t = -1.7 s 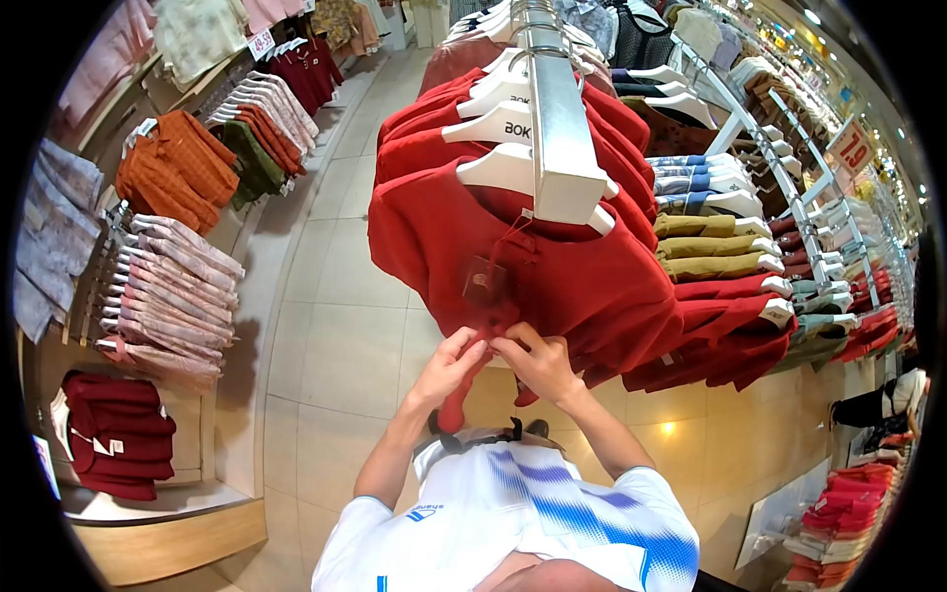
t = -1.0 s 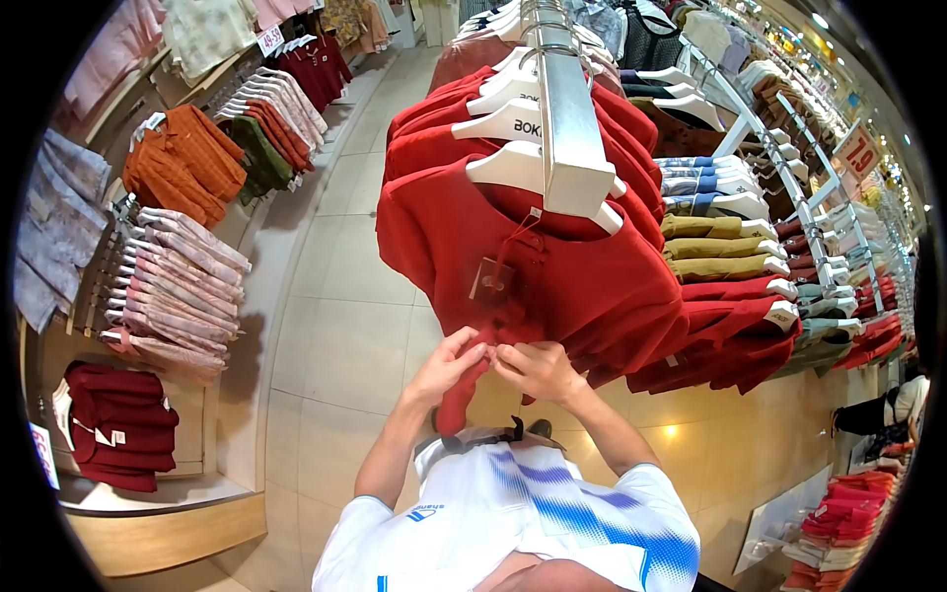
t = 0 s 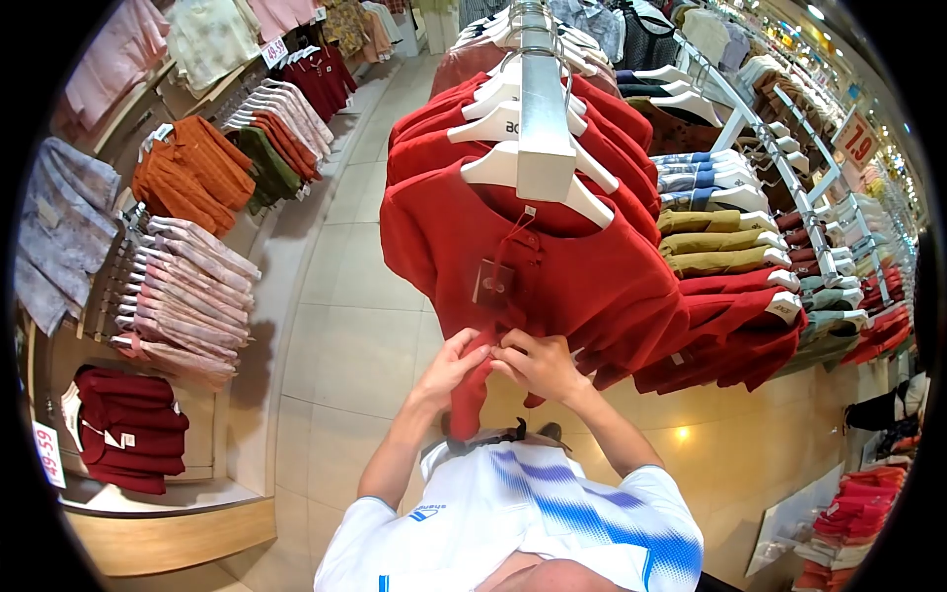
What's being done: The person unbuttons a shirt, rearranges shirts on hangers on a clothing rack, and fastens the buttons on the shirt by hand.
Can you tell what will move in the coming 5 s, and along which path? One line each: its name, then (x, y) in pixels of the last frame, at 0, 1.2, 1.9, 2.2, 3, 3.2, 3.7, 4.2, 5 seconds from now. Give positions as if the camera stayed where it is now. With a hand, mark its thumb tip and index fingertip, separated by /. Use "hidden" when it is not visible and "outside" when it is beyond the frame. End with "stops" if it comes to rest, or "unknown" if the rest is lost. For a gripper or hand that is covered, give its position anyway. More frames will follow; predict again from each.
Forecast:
left hand: (486, 345)/(491, 341) (487, 360)/(495, 353) (485, 362)/(491, 352) (485, 359)/(487, 349) (463, 349)/(459, 346) (460, 359)/(453, 357) (463, 377)/(460, 381) (465, 359)/(467, 359) (481, 369)/(482, 371)
right hand: (497, 361)/(503, 354) (498, 365)/(509, 355) (502, 357)/(503, 346) (499, 360)/(504, 343) (526, 363)/(535, 358) (525, 348)/(532, 349) (521, 368)/(524, 365) (527, 378)/(518, 369) (501, 394)/(490, 375)

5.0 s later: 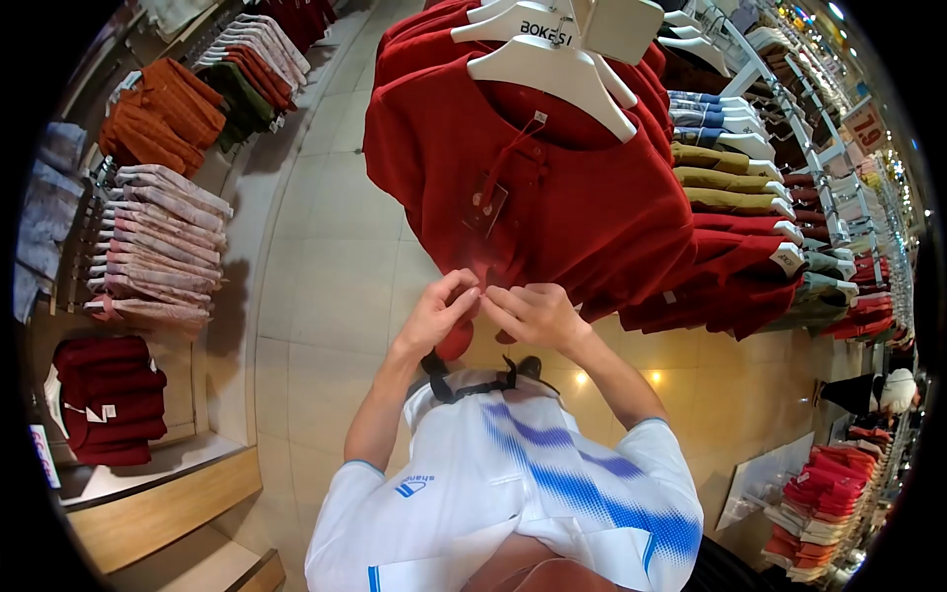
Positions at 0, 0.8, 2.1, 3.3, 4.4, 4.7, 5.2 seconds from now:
left hand: (477, 291)/(477, 293) (478, 289)/(479, 292) (478, 295)/(484, 287) (474, 304)/(479, 300) (471, 282)/(477, 277) (475, 281)/(479, 275) (460, 256)/(464, 254)
right hand: (499, 319)/(488, 297) (498, 306)/(490, 298) (489, 301)/(494, 293) (490, 308)/(497, 299) (486, 286)/(486, 277) (490, 286)/(490, 277) (496, 269)/(506, 254)

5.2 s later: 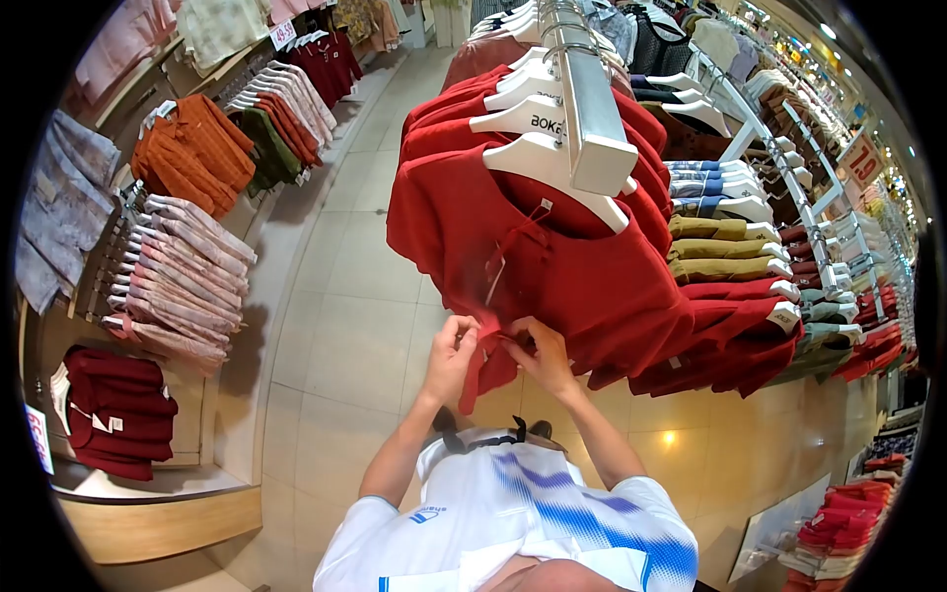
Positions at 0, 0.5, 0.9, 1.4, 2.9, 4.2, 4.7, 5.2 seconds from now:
left hand: (473, 331)/(478, 330) (474, 323)/(476, 323) (502, 365)/(496, 345) (463, 355)/(464, 354) (477, 336)/(477, 346) (491, 357)/(492, 357) (495, 363)/(495, 356) (500, 371)/(500, 369)
right hand: (507, 343)/(516, 330) (520, 347)/(522, 338) (504, 347)/(504, 338) (531, 326)/(533, 314) (518, 358)/(507, 346) (512, 371)/(505, 362) (518, 373)/(512, 361) (509, 373)/(510, 357)

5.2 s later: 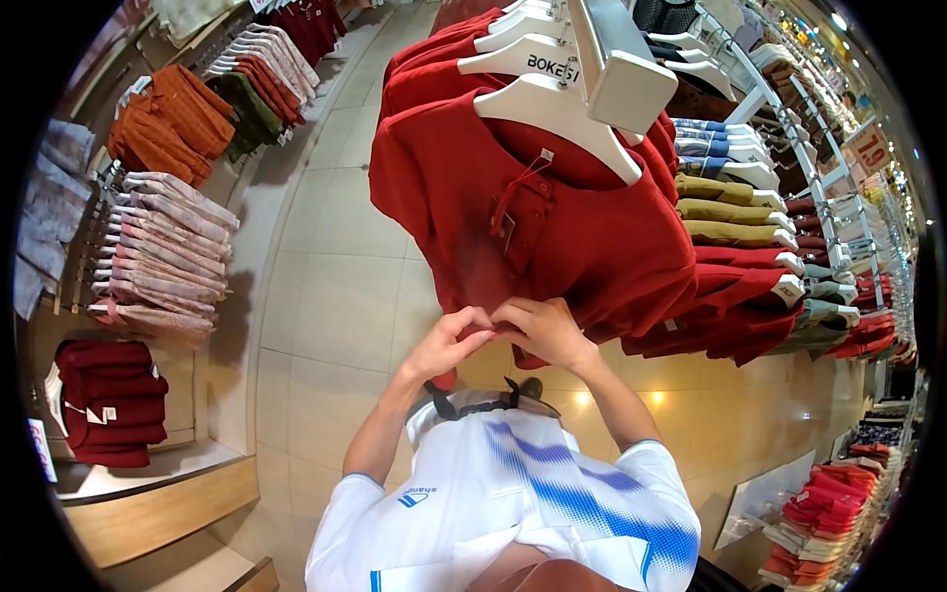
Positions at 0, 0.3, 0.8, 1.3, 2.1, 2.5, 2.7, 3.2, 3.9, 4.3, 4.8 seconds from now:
right hand: (500, 334)/(502, 318) (502, 334)/(505, 323) (503, 330)/(507, 319) (502, 330)/(506, 320) (502, 324)/(504, 314) (505, 323)/(506, 314) (504, 327)/(505, 317) (502, 330)/(503, 320) (510, 327)/(506, 322) (526, 327)/(519, 319) (626, 205)/(651, 174)

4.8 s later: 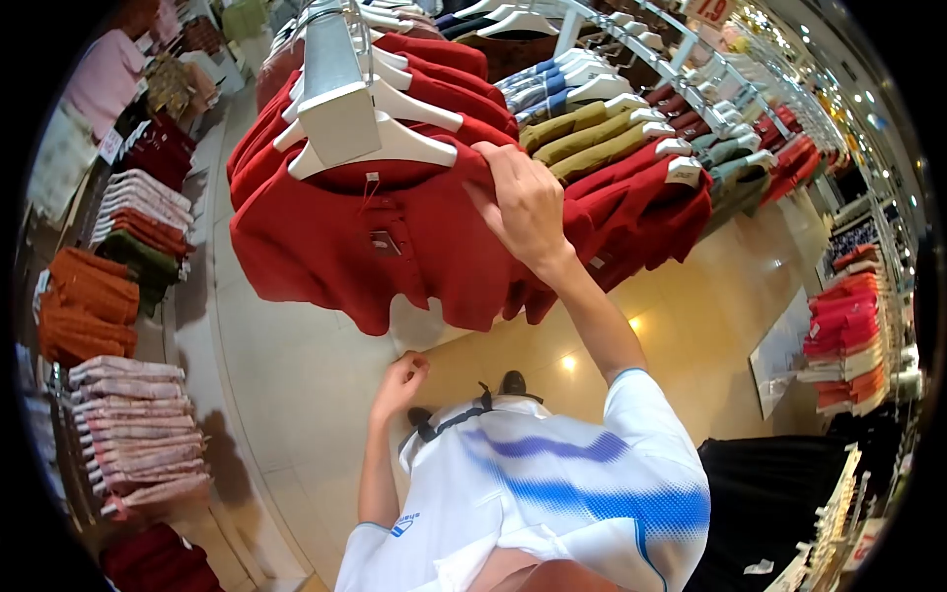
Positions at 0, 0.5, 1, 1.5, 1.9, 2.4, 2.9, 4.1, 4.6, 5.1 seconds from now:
red button-up shirt on white hanger: (392, 244) (411, 245) (521, 311) (668, 306) (698, 261) (680, 255) (660, 253) (633, 245) stops
left hand: (426, 368)/(425, 364) (385, 355)/(384, 351) (445, 316)/(402, 252) (632, 260)/(615, 251) (677, 217)/(659, 208) (653, 217)/(636, 207) (622, 236)/(608, 225) (508, 351)/(504, 364) (443, 406)/(446, 419) (362, 376)/(362, 387)
right hand: (474, 188)/(480, 148) (531, 189)/(546, 174) (627, 302)/(639, 293) (729, 271)/(743, 262) (739, 217)/(745, 213) (723, 218)/(729, 214) (711, 223)/(706, 214) (605, 320)/(599, 324) (464, 326)/(457, 319) (369, 224)/(373, 187)

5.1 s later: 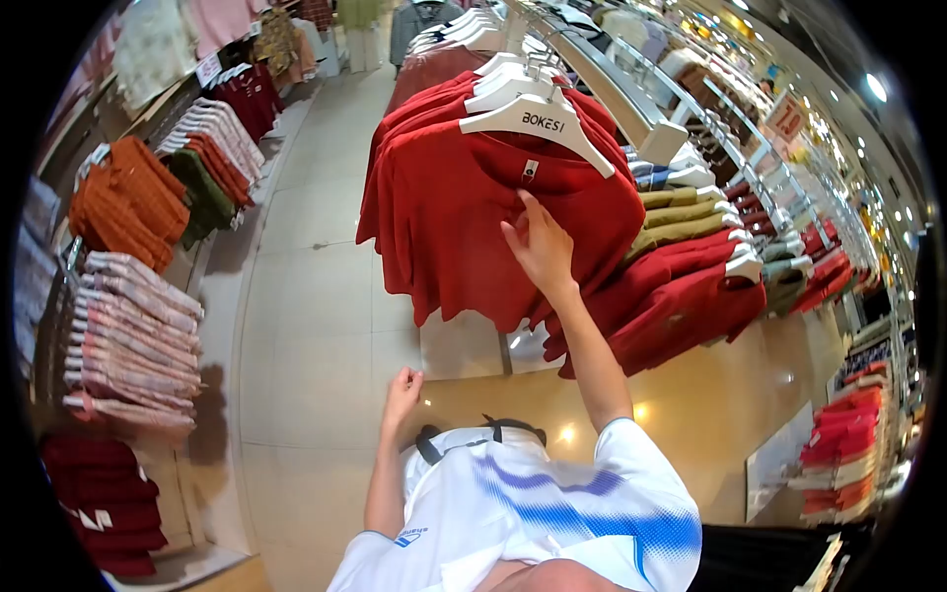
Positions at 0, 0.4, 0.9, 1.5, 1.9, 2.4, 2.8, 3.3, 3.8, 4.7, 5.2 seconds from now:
red short-sleeved top on white hanger: (481, 229) (481, 229) (501, 221) (516, 363) (511, 396) (471, 379) (426, 365) (335, 325) (298, 288) (293, 263) (329, 219)
bunch of red shirts on white hangers: (429, 112) (429, 112) (429, 112) (429, 112) (429, 112) (429, 112) (429, 112) (465, 179) (460, 171) (464, 168) (482, 215)
left hand: (422, 371)/(417, 383) (406, 358)/(401, 368) (419, 343)/(415, 350) (427, 336)/(404, 296) (429, 366)/(433, 357) (363, 399)/(338, 358) (371, 338)/(357, 334) (251, 271)/(244, 266) (231, 238)/(227, 230) (230, 202)/(225, 194) (273, 135)/(261, 133)
right hand: (508, 227)/(522, 197) (537, 200)/(551, 185) (604, 160)/(624, 170) (610, 351)/(619, 352) (608, 351)/(613, 349) (577, 325)/(584, 319) (491, 299)/(508, 294) (536, 134)/(564, 84) (542, 120)/(541, 89) (573, 145)/(583, 132) (603, 207)/(614, 171)

